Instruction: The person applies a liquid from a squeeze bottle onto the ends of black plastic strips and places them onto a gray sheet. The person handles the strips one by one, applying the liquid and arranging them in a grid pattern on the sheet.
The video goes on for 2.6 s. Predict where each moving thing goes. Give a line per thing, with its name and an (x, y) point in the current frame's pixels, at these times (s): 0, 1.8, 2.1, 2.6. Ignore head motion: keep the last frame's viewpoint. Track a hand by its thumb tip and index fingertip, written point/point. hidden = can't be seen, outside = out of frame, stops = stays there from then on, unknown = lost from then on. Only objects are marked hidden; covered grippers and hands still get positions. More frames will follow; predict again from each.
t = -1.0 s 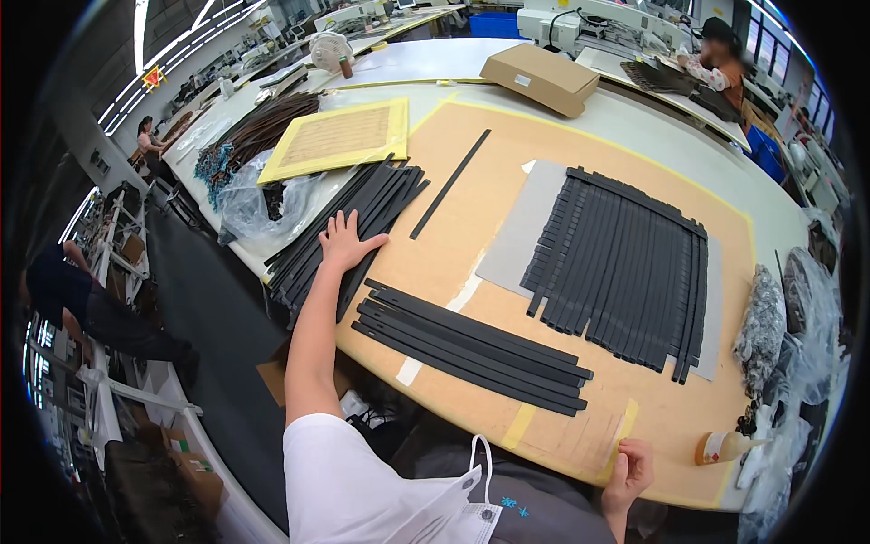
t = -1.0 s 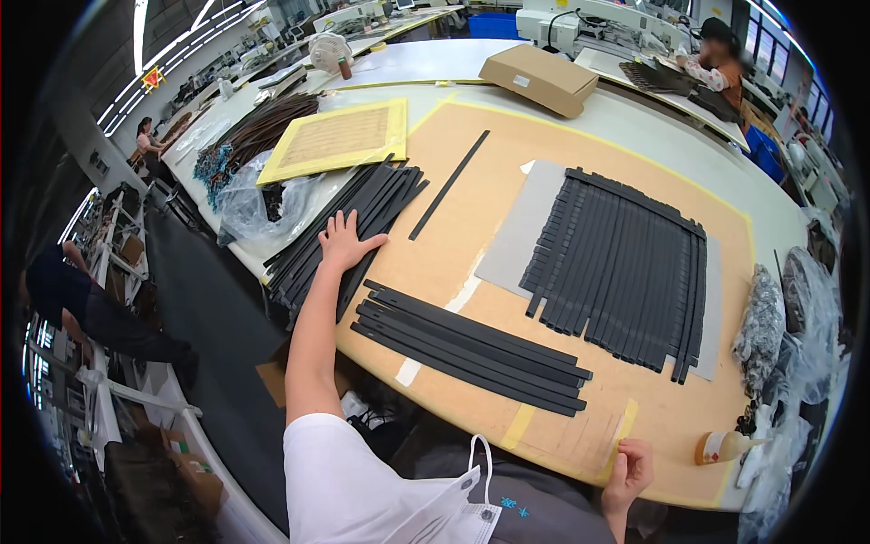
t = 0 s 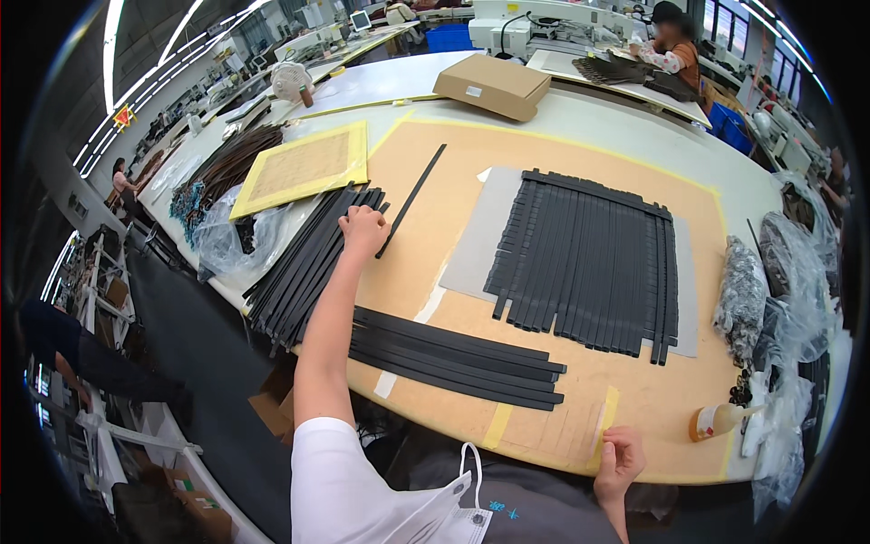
squeeze bottle of amber liquid: (715, 422) (717, 418) (715, 418) (696, 425)
left hand: (388, 228)/(382, 227) (496, 362)/(500, 349) (487, 370)/(490, 357) (489, 351)/(490, 341)
right hand: (609, 444)/(610, 442) (724, 430)/(721, 404) (727, 425)/(720, 403) (711, 435)/(705, 408)

